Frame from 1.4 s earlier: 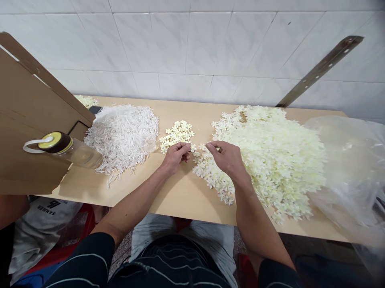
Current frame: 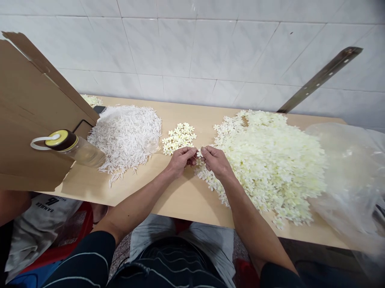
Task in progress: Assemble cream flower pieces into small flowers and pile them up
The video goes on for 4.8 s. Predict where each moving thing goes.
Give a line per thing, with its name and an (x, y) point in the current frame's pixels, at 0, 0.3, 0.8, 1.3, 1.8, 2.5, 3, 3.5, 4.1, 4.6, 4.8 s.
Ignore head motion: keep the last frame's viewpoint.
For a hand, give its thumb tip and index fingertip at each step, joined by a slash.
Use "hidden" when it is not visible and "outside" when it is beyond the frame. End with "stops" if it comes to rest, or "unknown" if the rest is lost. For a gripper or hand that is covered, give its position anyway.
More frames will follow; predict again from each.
left hand: (198, 148)/(197, 154) (197, 147)/(197, 153) (199, 149)/(196, 152) (194, 145)/(191, 148) (195, 146)/(193, 149) (199, 149)/(197, 153) (199, 151)/(197, 151) (198, 147)/(198, 151) (195, 146)/(196, 152) stops
right hand: (201, 146)/(204, 158) (203, 146)/(206, 159) (203, 145)/(205, 157) (205, 145)/(205, 155) (202, 149)/(202, 151) (199, 149)/(204, 159) (197, 151)/(200, 157) (200, 147)/(204, 158) (198, 148)/(201, 156) (197, 150)/(198, 155) (197, 150)/(198, 155)

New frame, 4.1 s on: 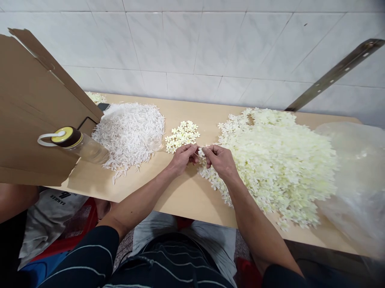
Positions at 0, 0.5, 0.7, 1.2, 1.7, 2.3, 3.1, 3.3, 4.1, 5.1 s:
left hand: (199, 144)/(200, 151) (202, 148)/(198, 150) (202, 148)/(198, 151) (200, 146)/(197, 151) (195, 141)/(190, 149) (196, 141)/(192, 150) (200, 145)/(198, 151) (199, 144)/(197, 155) (195, 142)/(189, 148) (203, 149)/(200, 152)
right hand: (202, 147)/(205, 155) (201, 148)/(202, 154) (201, 149)/(201, 154) (198, 151)/(202, 158) (202, 152)/(203, 158) (203, 156)/(204, 161) (198, 149)/(201, 155) (198, 150)/(204, 159) (204, 152)/(209, 162) (202, 151)/(202, 154)

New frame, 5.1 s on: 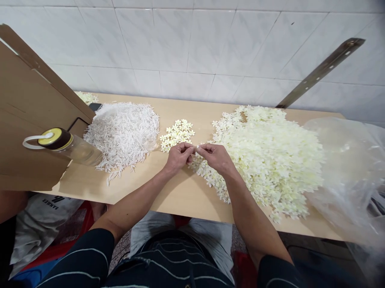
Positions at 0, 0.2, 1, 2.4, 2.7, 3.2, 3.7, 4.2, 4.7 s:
small cream flower: (196, 148) (197, 148) (195, 148) (194, 148) (196, 150) (195, 151) (208, 154) (203, 151) (204, 148)
left hand: (197, 147)/(195, 150) (196, 147)/(194, 149) (196, 147)/(194, 150) (191, 142)/(190, 147) (194, 143)/(194, 151) (195, 145)/(192, 150) (202, 152)/(197, 159) (201, 151)/(200, 153) (200, 151)/(196, 157)
right hand: (197, 149)/(197, 152) (196, 148)/(198, 153) (195, 146)/(202, 157) (195, 150)/(202, 158) (197, 147)/(202, 157) (194, 156)/(198, 162) (207, 151)/(210, 157) (201, 149)/(203, 154) (206, 147)/(206, 146)

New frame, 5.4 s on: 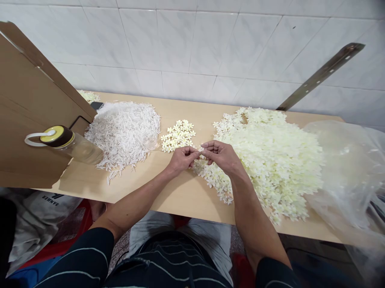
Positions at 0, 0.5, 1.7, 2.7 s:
left hand: (203, 152)/(199, 156) (191, 144)/(192, 148) (204, 163)/(202, 158) (210, 173)/(211, 167)
right hand: (201, 151)/(202, 147) (208, 145)/(209, 146) unknown

